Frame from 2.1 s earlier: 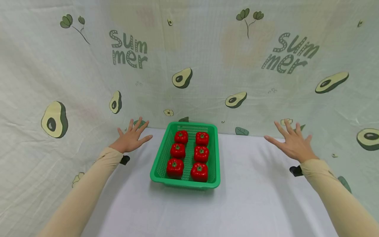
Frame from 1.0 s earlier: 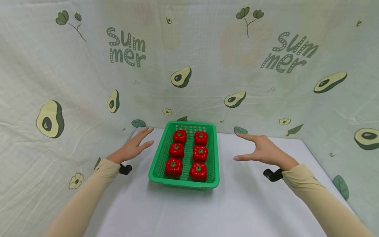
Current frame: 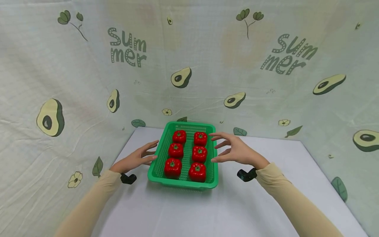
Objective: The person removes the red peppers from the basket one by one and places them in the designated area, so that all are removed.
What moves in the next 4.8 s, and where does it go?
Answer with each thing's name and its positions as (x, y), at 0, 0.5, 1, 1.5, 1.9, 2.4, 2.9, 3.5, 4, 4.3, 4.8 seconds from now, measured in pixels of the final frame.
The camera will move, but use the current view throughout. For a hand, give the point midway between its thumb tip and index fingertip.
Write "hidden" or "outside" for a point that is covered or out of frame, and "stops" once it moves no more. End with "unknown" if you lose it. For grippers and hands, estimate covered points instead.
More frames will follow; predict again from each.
red bell pepper: (197, 172) (197, 172) (197, 172) (197, 172) (197, 172) (197, 172) (197, 171) (195, 171) (196, 168) (198, 165) (200, 158)
right hand: (213, 149) (203, 155) (198, 160) (194, 163) (193, 167) (194, 171) (194, 172) (193, 172) (193, 169) (195, 166) (198, 157)

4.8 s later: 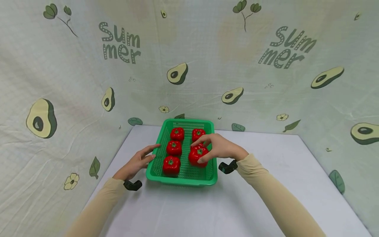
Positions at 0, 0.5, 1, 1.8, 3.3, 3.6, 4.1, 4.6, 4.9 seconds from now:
red bell pepper: (198, 156) (205, 146) (216, 134) (232, 129) (229, 143) stops
right hand: (196, 155) (203, 144) (215, 131) (233, 124) (230, 138) stops

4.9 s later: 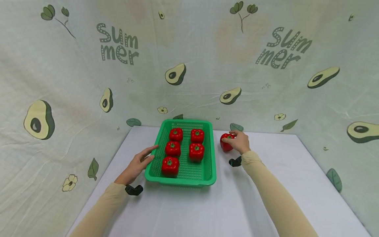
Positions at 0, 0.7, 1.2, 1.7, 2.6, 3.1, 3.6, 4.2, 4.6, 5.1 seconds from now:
right hand: (229, 136) (228, 136) (230, 132) (224, 124) (199, 131) (192, 137) (191, 141) (188, 144) (189, 146) (191, 149)

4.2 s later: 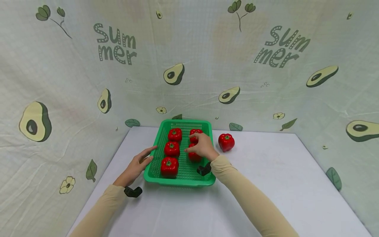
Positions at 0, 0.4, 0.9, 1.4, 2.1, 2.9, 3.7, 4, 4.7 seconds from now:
red bell pepper: (195, 153) (195, 153) (195, 152) (195, 152) (194, 145) (214, 130) (235, 129) (241, 131) (245, 138)
right hand: (187, 144) (188, 147) (190, 149) (190, 149) (189, 141) (210, 126) (232, 124) (240, 126) (246, 133)

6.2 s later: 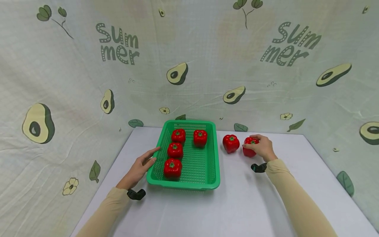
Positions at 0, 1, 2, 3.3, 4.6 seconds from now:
right hand: (251, 141) (251, 141) (243, 123) (200, 129) (194, 134)

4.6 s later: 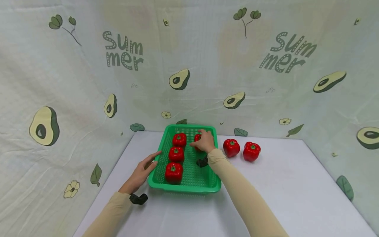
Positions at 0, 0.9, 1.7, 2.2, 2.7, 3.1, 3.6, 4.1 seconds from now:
red bell pepper: (200, 142) (199, 142) (201, 137) (202, 133) (206, 130) (216, 128) (235, 124) (252, 126)
right hand: (195, 138) (197, 139) (198, 134) (199, 129) (204, 126) (215, 122) (235, 119) (255, 121)

